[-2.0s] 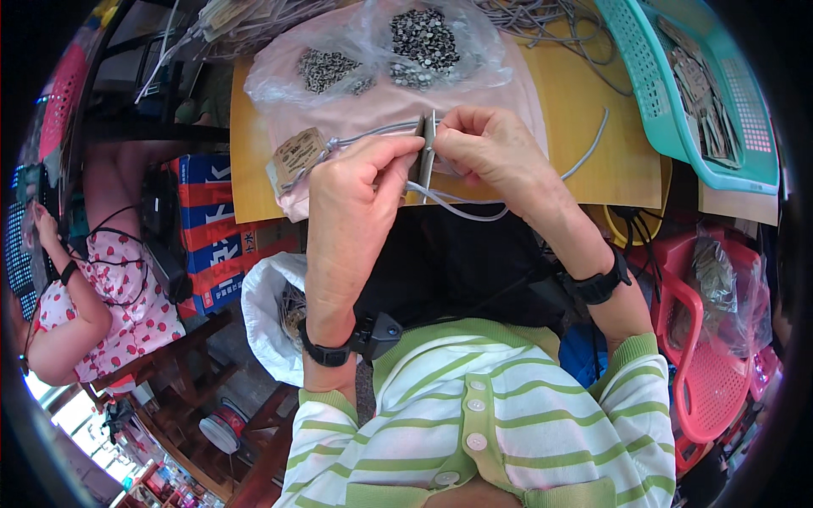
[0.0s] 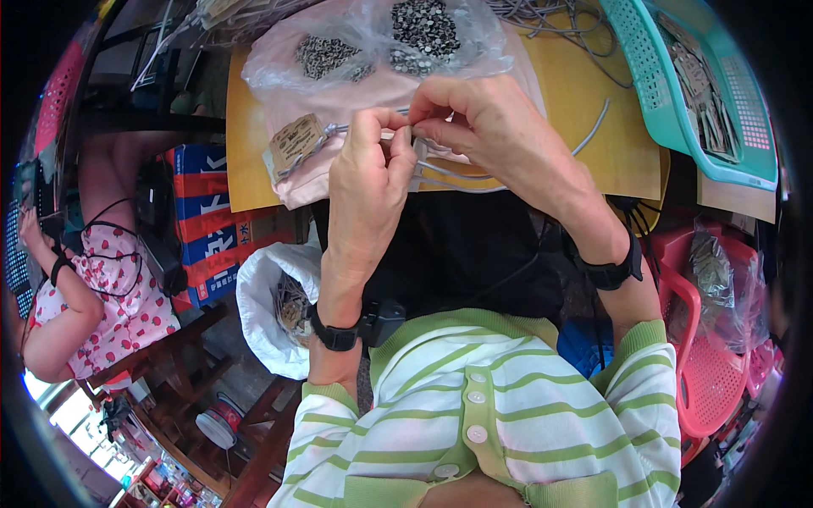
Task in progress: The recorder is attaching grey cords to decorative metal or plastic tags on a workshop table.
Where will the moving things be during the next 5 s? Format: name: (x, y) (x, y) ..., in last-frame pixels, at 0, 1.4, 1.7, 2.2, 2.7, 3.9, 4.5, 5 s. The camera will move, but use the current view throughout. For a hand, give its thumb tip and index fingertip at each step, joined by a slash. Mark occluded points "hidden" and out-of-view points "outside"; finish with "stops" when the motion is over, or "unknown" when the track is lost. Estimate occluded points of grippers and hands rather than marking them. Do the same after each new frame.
brown and white layered tag: (418, 147) (427, 149) (434, 153) (437, 178) (416, 149) (423, 166) (385, 192) (398, 193)
grey cord: (464, 178) (470, 196) (451, 194) (427, 206) (415, 192) (482, 198) (469, 177) (482, 167)
left hand: (405, 134)/(394, 126) (413, 186)/(405, 155) (407, 192)/(401, 158) (398, 233)/(406, 201) (390, 207)/(392, 171) (412, 167)/(392, 113) (379, 196)/(364, 139) (393, 195)/(376, 146)
right hand: (429, 125)/(431, 119) (432, 99)/(433, 102) outside outside (523, 72)/(526, 41) (496, 210)/(489, 195) (670, 43)/(642, 25) unknown

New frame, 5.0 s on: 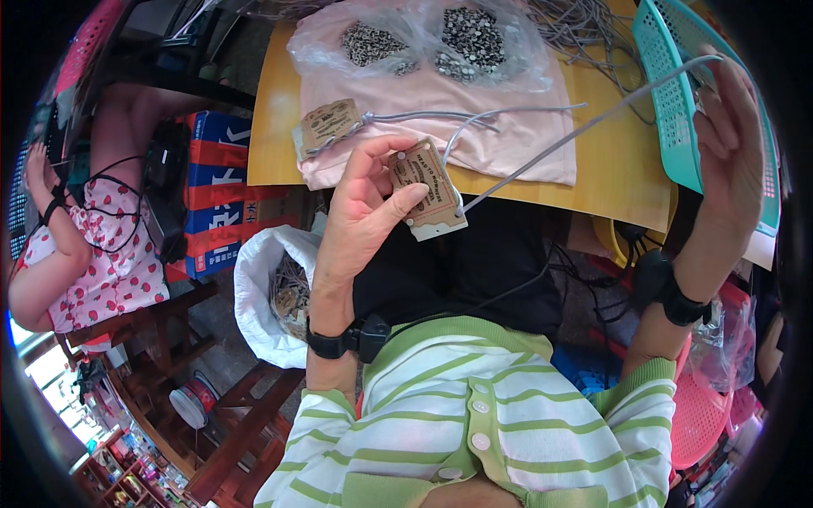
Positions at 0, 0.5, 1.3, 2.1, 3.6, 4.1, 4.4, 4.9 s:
brown and white layered tag: (428, 189) (449, 170) (453, 170) (463, 186) (446, 179) (448, 184) stops
grey cord: (511, 178) (507, 196) (496, 132) (521, 143) (496, 169) (496, 173) (495, 172) (524, 144)
left hand: (423, 190)/(413, 140) (447, 171)/(429, 121) (460, 170)/(438, 125) (477, 188)/(469, 150) (458, 175)/(442, 142) (453, 169)/(445, 147) stops
right hand: (736, 82)/(712, 44) (482, 132)/(479, 126) (480, 158)/(480, 148) (484, 174)/(490, 169) (479, 171)/(483, 159) (480, 172)/(486, 164) (477, 177)/(482, 166) (477, 190)/(482, 175)

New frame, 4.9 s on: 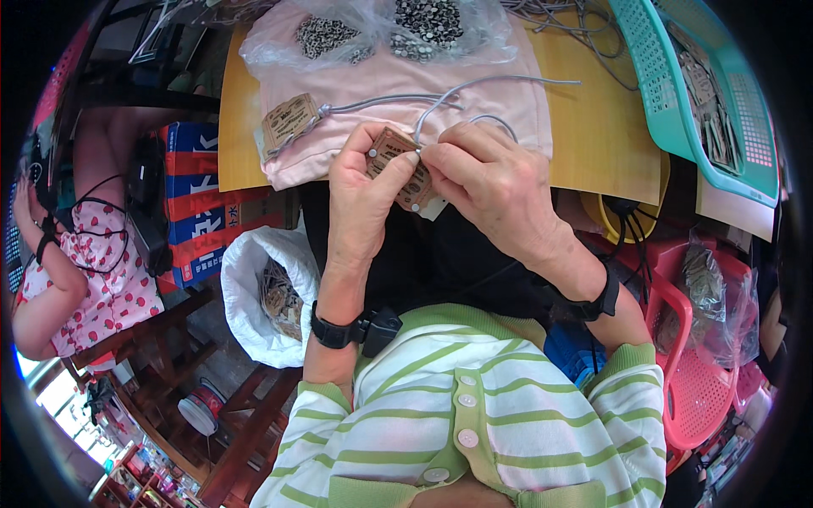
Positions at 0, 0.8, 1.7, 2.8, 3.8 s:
brown and white layered tag: (408, 173) (414, 176) (428, 180) (429, 161) (414, 170)
grey cord: (488, 119) (459, 153) (452, 160) (497, 183) (454, 176)
left hand: (412, 152)/(404, 135) (415, 160)/(406, 140) (426, 166)/(422, 154) (417, 167)/(418, 154) (414, 158)/(405, 126)
right hand: (442, 174)/(444, 158) (446, 167)/(453, 153) (465, 144)/(466, 131) (442, 150)/(427, 142) (436, 154)/(431, 141)

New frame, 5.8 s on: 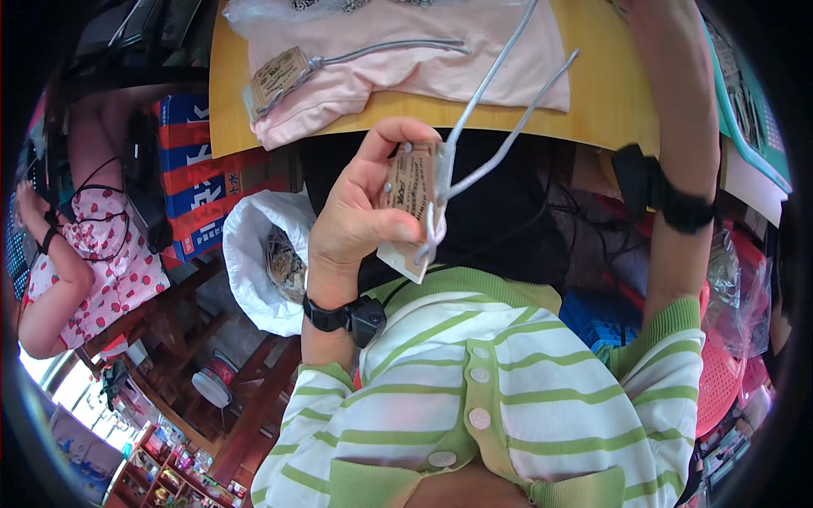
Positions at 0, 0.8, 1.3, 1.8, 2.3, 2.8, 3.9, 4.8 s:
brown and white layered tag: (414, 207) (398, 198) (407, 179) (399, 181) (395, 163) (404, 156) (427, 177) (415, 171)
grey cord: (438, 216) (425, 203) (437, 185) (426, 181) (423, 160) (437, 155) (460, 158) (453, 153)
left hand: (405, 249)/(415, 130) (410, 226)/(405, 127) (416, 171)/(413, 108) (402, 174)/(392, 116) (396, 152)/(392, 97) (411, 148)/(408, 100) (435, 182)/(447, 140) (430, 164)/(430, 121)
right hand: outside (463, 158)/(464, 144) (445, 96)/(444, 109) (460, 91)/(465, 96) (449, 112)/(448, 99) (449, 69)/(463, 80) (552, 88)/(560, 69) (606, 15)/(579, 2)

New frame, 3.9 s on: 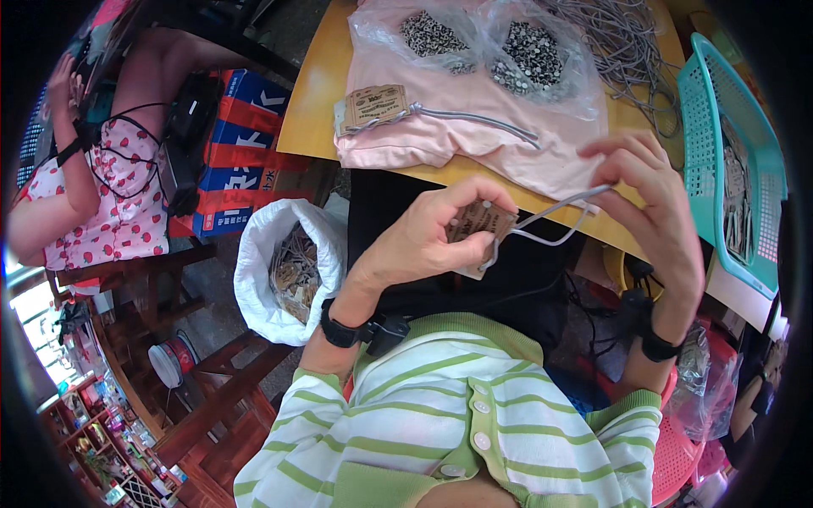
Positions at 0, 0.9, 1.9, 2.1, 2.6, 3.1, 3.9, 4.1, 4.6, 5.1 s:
brown and white layered tag: (480, 236) (475, 229) (473, 216) (474, 221) (466, 214) (474, 207) (480, 213) (480, 214) (471, 212) (478, 224)
grey cord: (514, 230) (513, 224) (500, 223) (503, 218) (493, 223) (501, 217) (506, 221) (507, 223) (497, 220) (502, 212)
left hand: (485, 243)/(506, 211) (489, 228)/(498, 192) (493, 203)/(493, 170) (495, 210)/(498, 177) (482, 192)/(482, 163) (487, 185)/(487, 163) (489, 187)/(490, 168) stops
right hand: (599, 195)/(609, 183) (656, 153)/(640, 136) (518, 190)/(517, 191) (546, 168)/(537, 174) (513, 190)/(513, 188) (521, 187)/(521, 191) (519, 188)/(524, 196) (517, 189)/(525, 196) (515, 187)/(517, 186) (514, 185)/(502, 175)

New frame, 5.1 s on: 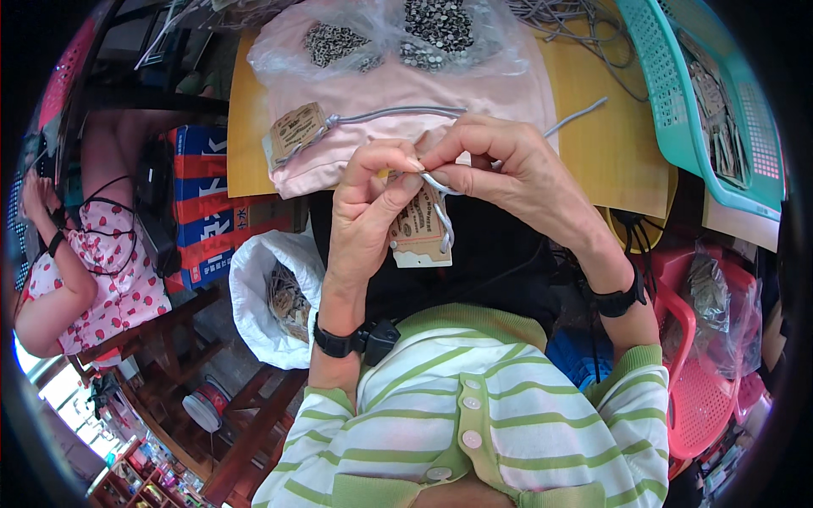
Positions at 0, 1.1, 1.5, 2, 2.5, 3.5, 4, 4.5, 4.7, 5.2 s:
brown and white layered tag: (419, 222) (425, 237) (432, 259) (438, 283) (411, 236) (415, 250) (430, 199) (436, 194) (447, 195) (426, 197)
grey cord: (442, 203) (454, 213) (466, 238) (478, 260) (433, 209) (439, 227) (451, 170) (445, 173) (457, 171) (448, 170)
left hand: (418, 184)/(414, 168) (435, 198)/(435, 175) (449, 225)/(455, 194) (459, 261)/(470, 229) (417, 182)/(430, 176) (423, 172)/(458, 188) (428, 199)/(427, 165) (435, 182)/(433, 159) (441, 172)/(444, 153) (422, 164)/(425, 153)
right hand: (446, 172)/(433, 164) (477, 119)/(476, 120) (522, 42)/(509, 45) outside/(556, 8) (466, 220)/(468, 185) (462, 223)/(459, 198) (469, 183)/(478, 164) (472, 171)/(468, 155) (478, 167)/(473, 153) (489, 170)/(491, 157)

